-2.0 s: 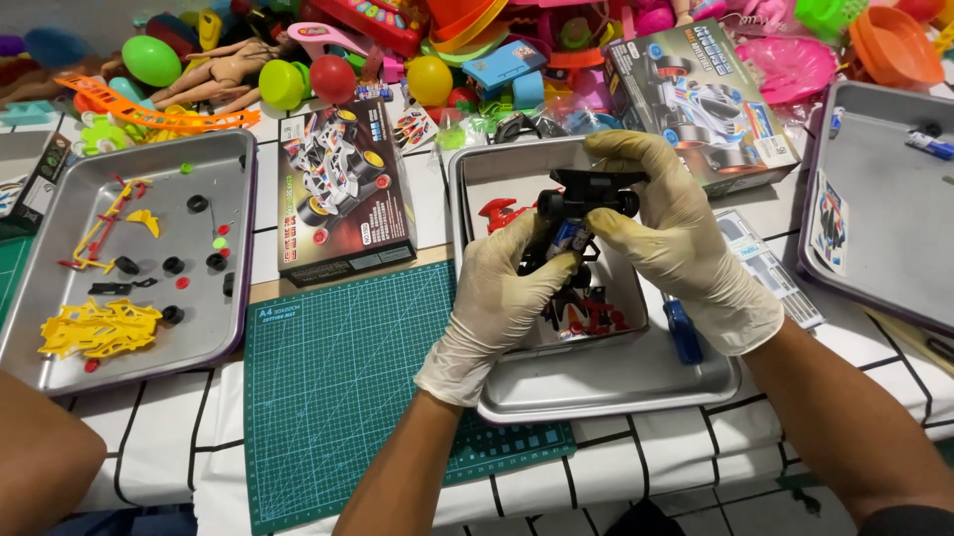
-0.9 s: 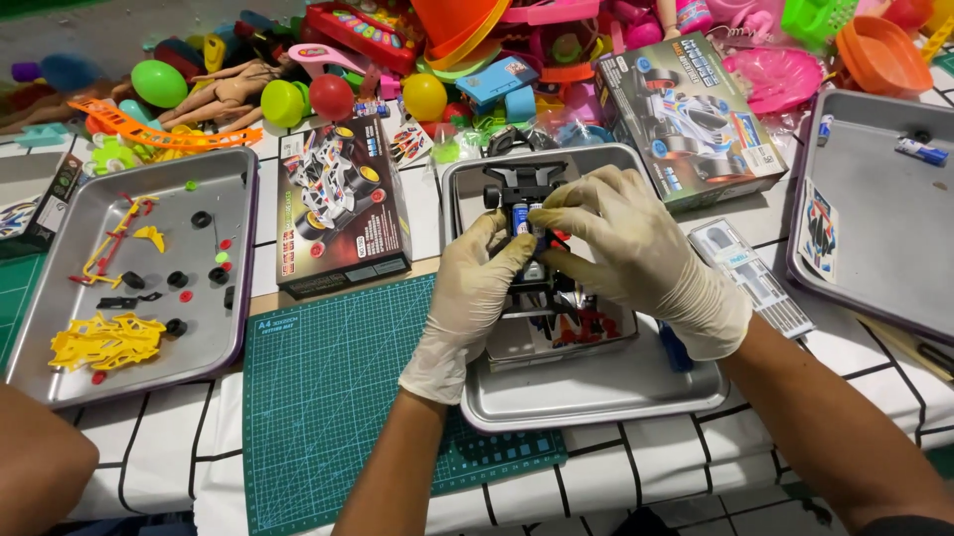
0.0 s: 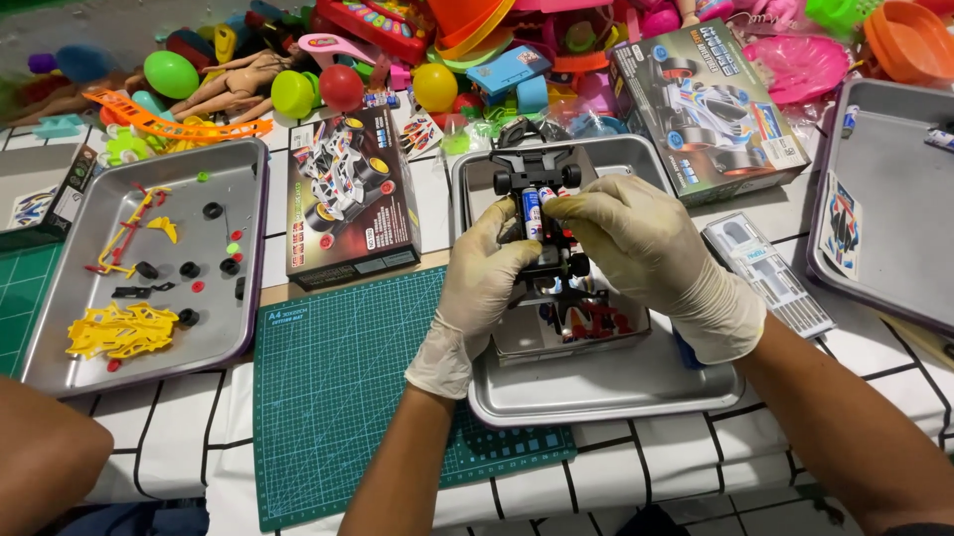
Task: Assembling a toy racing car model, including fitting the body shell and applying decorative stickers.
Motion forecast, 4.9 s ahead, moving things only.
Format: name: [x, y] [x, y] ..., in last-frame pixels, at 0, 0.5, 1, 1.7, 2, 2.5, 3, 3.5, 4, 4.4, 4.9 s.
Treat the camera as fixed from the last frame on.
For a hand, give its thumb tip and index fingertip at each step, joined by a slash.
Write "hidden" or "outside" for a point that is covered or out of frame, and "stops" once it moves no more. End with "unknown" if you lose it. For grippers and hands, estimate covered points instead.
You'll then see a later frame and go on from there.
black toy car chassis: [543, 220] [545, 220] [545, 226] [544, 223] [530, 215] [529, 214] [532, 215] [539, 210] [536, 200] stops
blue and white AA battery: [532, 213] [537, 214] [538, 223] [540, 205] [662, 184] hidden hidden hidden hidden hidden hidden
white, red and blue AA battery: [549, 199] [601, 217] hidden hidden hidden hidden hidden hidden hidden hidden hidden
small black battery clip: hidden hidden hidden hidden hidden hidden hidden hidden [572, 209] [569, 204] [556, 222]
left hand: [533, 241]/[517, 200] [530, 221]/[516, 199] [530, 205]/[535, 195] [524, 208]/[524, 199] [517, 213]/[498, 190] [514, 211]/[505, 191] [514, 207]/[510, 199] [538, 249]/[526, 198] [537, 244]/[514, 183] [539, 243]/[521, 177] [539, 238]/[519, 175]
right hand: [564, 213]/[554, 210] [569, 208]/[567, 204] [552, 241]/[547, 212] [566, 214]/[548, 220] [625, 172]/[626, 169] [635, 227]/[625, 214] [657, 222]/[637, 216] [595, 192]/[591, 181] [570, 211]/[569, 204] [571, 208]/[572, 202] [560, 216]/[557, 214]

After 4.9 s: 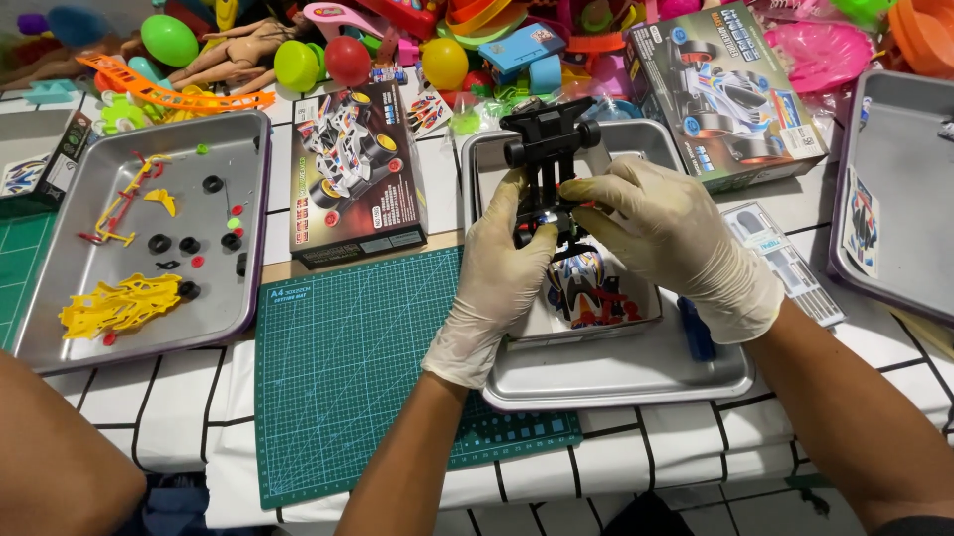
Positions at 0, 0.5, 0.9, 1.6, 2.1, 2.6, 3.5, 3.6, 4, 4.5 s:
black toy car chassis: [547, 179] [550, 181] [562, 187] [565, 183] [591, 177] [612, 219] [601, 203] [599, 202] stops
left hand: [555, 223]/[536, 156] [555, 223]/[536, 157] [563, 233]/[545, 169] [562, 219]/[537, 160] [583, 208]/[579, 153] [595, 239]/[609, 204] [584, 228]/[588, 188] [583, 229]/[587, 187] [587, 222]/[583, 181] [594, 227]/[581, 177]
right hand: [577, 200]/[576, 197] [570, 208]/[568, 203] [572, 203]/[574, 202] [568, 209]/[573, 202] [630, 208]/[632, 198] [841, 407]/[862, 381] [834, 447]/[868, 424] [825, 444]/[859, 419] [752, 408]/[778, 379] [686, 365]/[715, 329]

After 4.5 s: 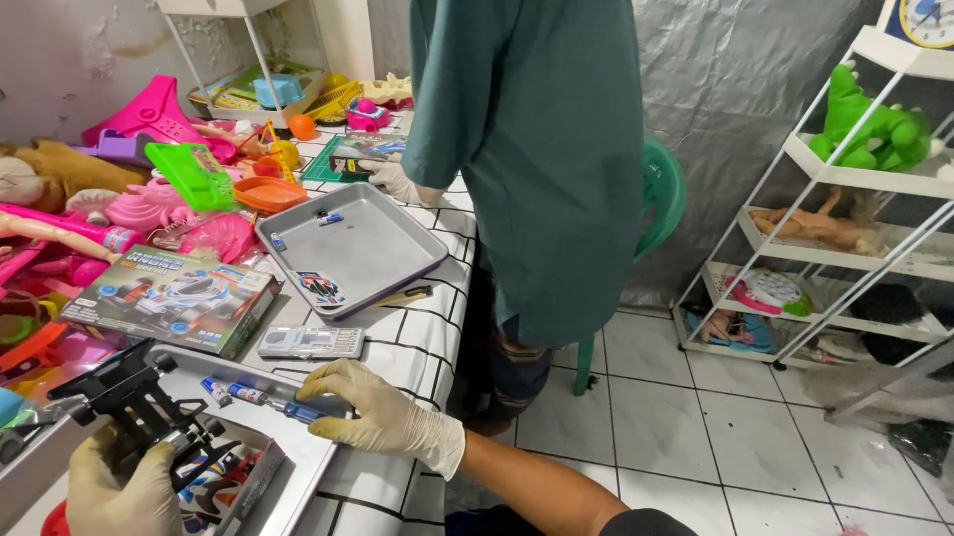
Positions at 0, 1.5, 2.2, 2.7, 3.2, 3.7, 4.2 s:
black toy car chassis: [146, 415] [138, 419] [94, 417] [49, 442] [63, 431] [50, 434] [53, 432]
left hand: [170, 436]/[115, 422] [160, 442]/[111, 433] [134, 436]/[60, 429] [106, 457]/[34, 453] [95, 454]/[45, 448] [91, 456]/[37, 448] [92, 460]/[38, 452]
right hand: [314, 428]/[303, 395] [314, 423]/[303, 412] [122, 412]/[98, 406] [117, 458]/[54, 439] [133, 461]/[87, 432] [140, 460]/[76, 432] [140, 464]/[74, 430]

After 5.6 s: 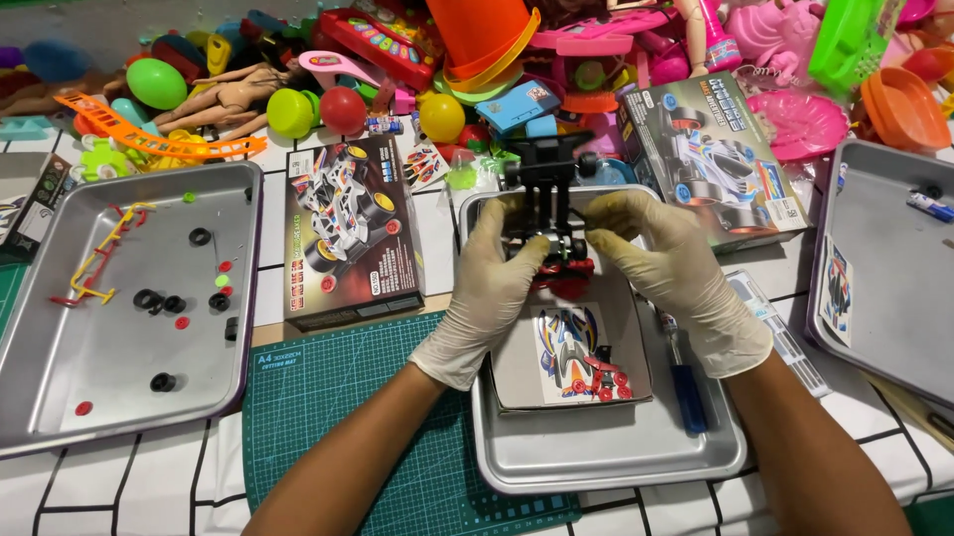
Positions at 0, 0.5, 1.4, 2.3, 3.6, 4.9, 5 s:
black toy car chassis: [549, 205] [507, 178] [565, 224] [569, 221] [576, 215] [582, 224] [583, 223]
small black battery clip: [581, 217] [587, 222] [599, 234] [576, 224] [579, 214] hidden hidden
left hand: [547, 239]/[534, 195] [508, 219]/[490, 181] [565, 254]/[551, 211] [567, 261]/[557, 196] [561, 258]/[552, 201] [572, 270]/[559, 203] [570, 267]/[560, 207]
right hand: [587, 236]/[589, 212] [590, 338]/[579, 318] [599, 242]/[616, 234] [592, 222]/[584, 223] [601, 220]/[601, 221] [584, 224]/[589, 219] [581, 223]/[586, 216]

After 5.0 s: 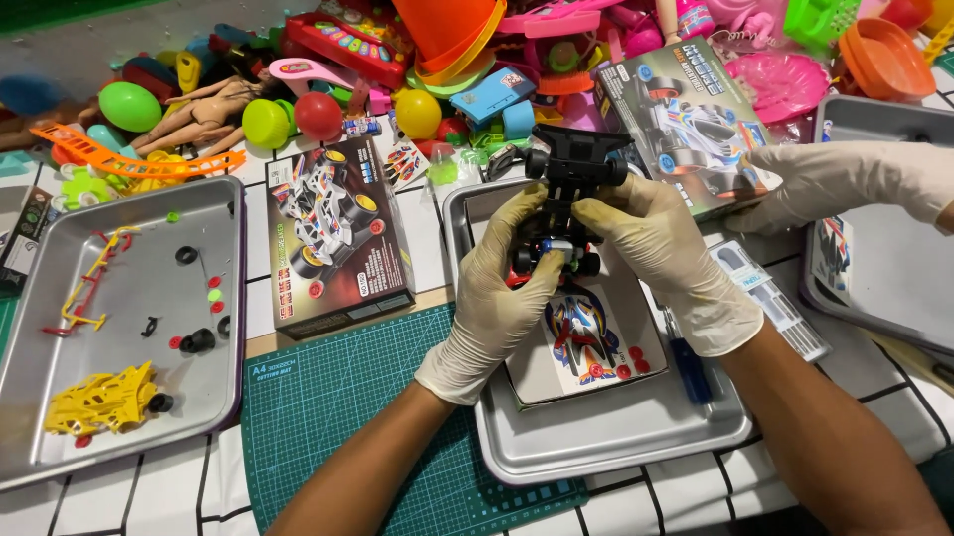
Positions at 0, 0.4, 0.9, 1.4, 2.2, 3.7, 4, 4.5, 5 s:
black toy car chassis: [563, 203] [563, 202] [553, 224] [554, 225] [519, 211] [505, 217] [506, 218] [519, 227] [521, 236]
red car body shell: [549, 271] [549, 271] [549, 271] [549, 271] [549, 271] [552, 190] [536, 201] [556, 199] [524, 215]
left hand: [553, 249]/[537, 188] [552, 247]/[539, 194] [540, 225]/[538, 218] [553, 226]/[545, 217] [511, 211]/[502, 202] [501, 215]/[493, 180] [507, 214]/[494, 179] [515, 218]/[504, 184] [523, 223]/[514, 189]
right hand: [563, 204]/[566, 196] [568, 205]/[568, 199] [576, 208]/[573, 214] [564, 218]/[565, 220] [579, 348]/[563, 314] [588, 198]/[581, 160] [575, 207]/[563, 174] [601, 196]/[590, 170] [554, 228]/[548, 186]

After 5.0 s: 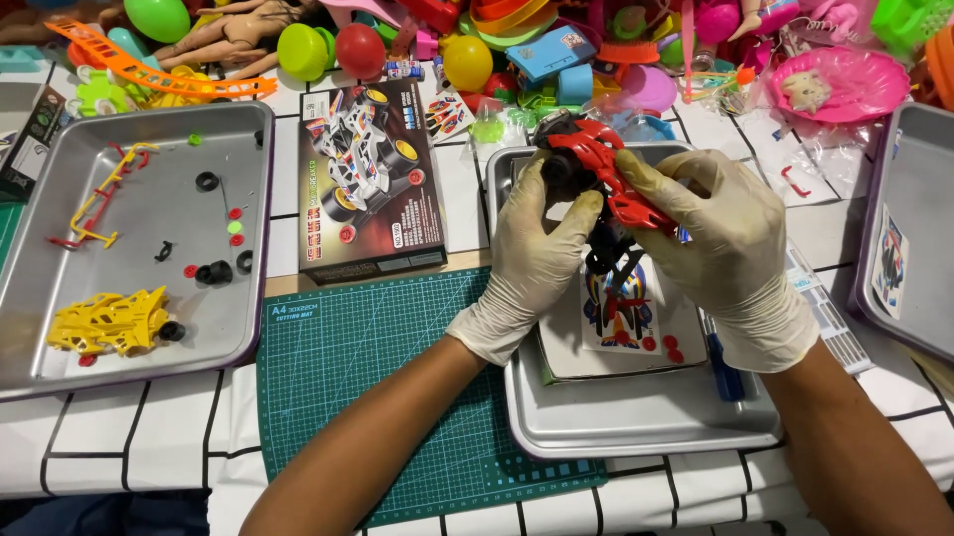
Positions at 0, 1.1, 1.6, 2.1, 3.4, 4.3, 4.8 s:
black toy car chassis: [587, 205] [586, 175] [583, 178] [589, 175] [594, 189] stops
red car body shell: [611, 179] [618, 168] [610, 170] [614, 166] [608, 174] [590, 172] [590, 172]
left hand: [593, 191]/[588, 153] [579, 203]/[560, 148] [580, 198]/[566, 152] [587, 198]/[576, 146] [595, 201]/[589, 169] [574, 180]/[567, 195] [588, 189]/[567, 156]
right hand: [619, 202]/[629, 153] [593, 244]/[625, 159] [597, 236]/[619, 166] [592, 232]/[624, 160] [590, 254]/[624, 163] [594, 232]/[612, 181] [599, 231]/[618, 178]

